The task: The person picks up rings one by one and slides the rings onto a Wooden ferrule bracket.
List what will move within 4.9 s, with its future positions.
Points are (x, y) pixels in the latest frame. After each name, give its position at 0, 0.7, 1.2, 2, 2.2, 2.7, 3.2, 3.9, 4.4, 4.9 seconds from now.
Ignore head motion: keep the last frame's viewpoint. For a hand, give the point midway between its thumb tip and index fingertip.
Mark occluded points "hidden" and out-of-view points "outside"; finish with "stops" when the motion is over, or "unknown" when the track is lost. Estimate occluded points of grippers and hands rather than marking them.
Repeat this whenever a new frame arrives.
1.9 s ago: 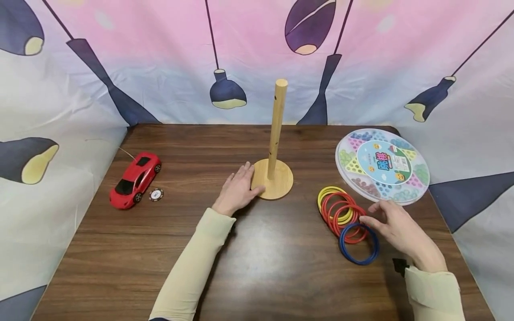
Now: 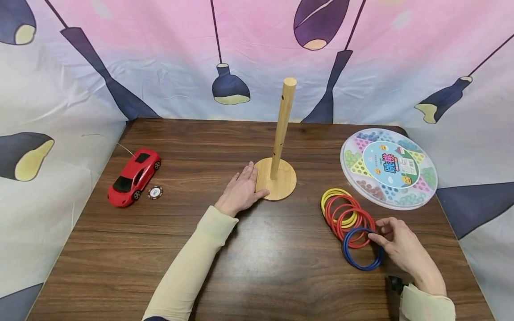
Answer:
blue plastic ring: (363, 249) (363, 248) (363, 247) (341, 192) (329, 168) (316, 132) (308, 108) (289, 108) (281, 142) (278, 162)
right hand: (368, 232) (367, 235) (368, 231) (353, 179) (349, 163) (336, 136) (326, 117) (306, 115) (293, 140) (286, 158)

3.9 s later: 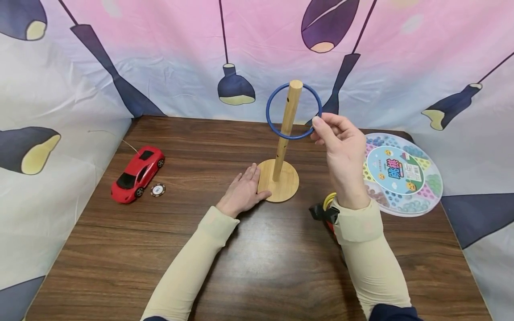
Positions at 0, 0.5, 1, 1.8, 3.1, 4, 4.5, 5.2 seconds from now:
blue plastic ring: (294, 111) (285, 144) (281, 164) (279, 174) (277, 178) stops
right hand: (311, 118) (297, 142) (289, 160) (287, 170) (285, 174) (284, 175) (285, 173) (307, 168)

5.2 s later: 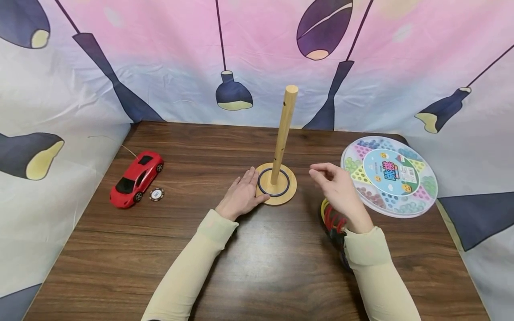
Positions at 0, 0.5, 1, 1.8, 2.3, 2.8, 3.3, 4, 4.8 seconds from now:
blue plastic ring: hidden (361, 256) (361, 256) (361, 256) (360, 256) (360, 257) (360, 256) (361, 249) (352, 206)
right hand: (304, 170) (349, 183) (369, 223) (367, 242) (366, 243) (368, 245) (367, 245) (368, 237) (369, 205)

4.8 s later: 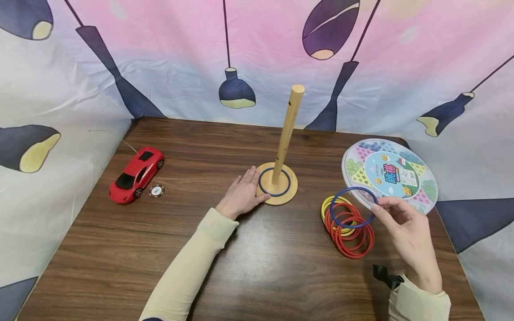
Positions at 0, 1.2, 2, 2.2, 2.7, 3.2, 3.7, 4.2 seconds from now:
blue plastic ring: (354, 208) (311, 122) (300, 95) (296, 95) (293, 102) (289, 127) (287, 148) (285, 158)
right hand: (370, 206) (330, 133) (315, 114) (311, 114) (307, 118) (301, 136) (297, 153) (294, 162)

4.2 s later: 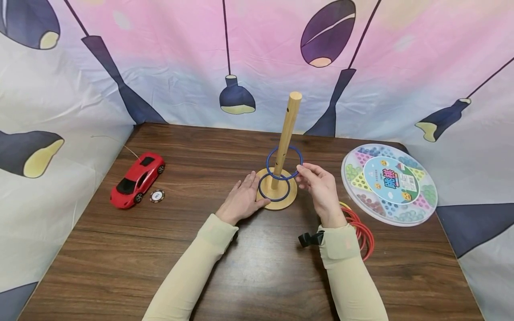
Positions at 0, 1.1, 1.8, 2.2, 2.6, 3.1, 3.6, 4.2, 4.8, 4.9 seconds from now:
blue plastic ring: (284, 162) (278, 182) stops
right hand: (293, 166) (286, 183) (284, 186) (286, 187) (299, 187) (354, 202) (367, 224) (361, 227) (361, 237) (360, 238)

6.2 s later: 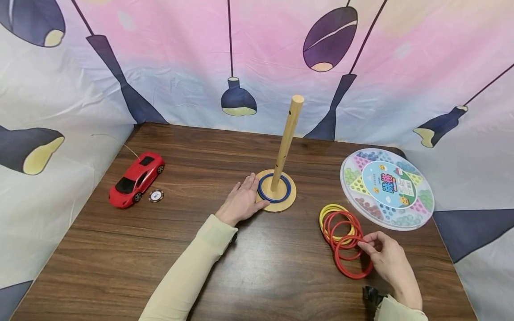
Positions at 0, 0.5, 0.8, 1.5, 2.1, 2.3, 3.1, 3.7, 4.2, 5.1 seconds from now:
red plastic ring: (353, 256) (353, 250) (348, 240) (315, 191) (300, 150) (294, 133) (305, 115) (293, 146) (292, 168) (289, 178)
right hand: (356, 244) (359, 237) (358, 229) (328, 184) (314, 147) (310, 138) (311, 129) (299, 155) (296, 174) (294, 184)

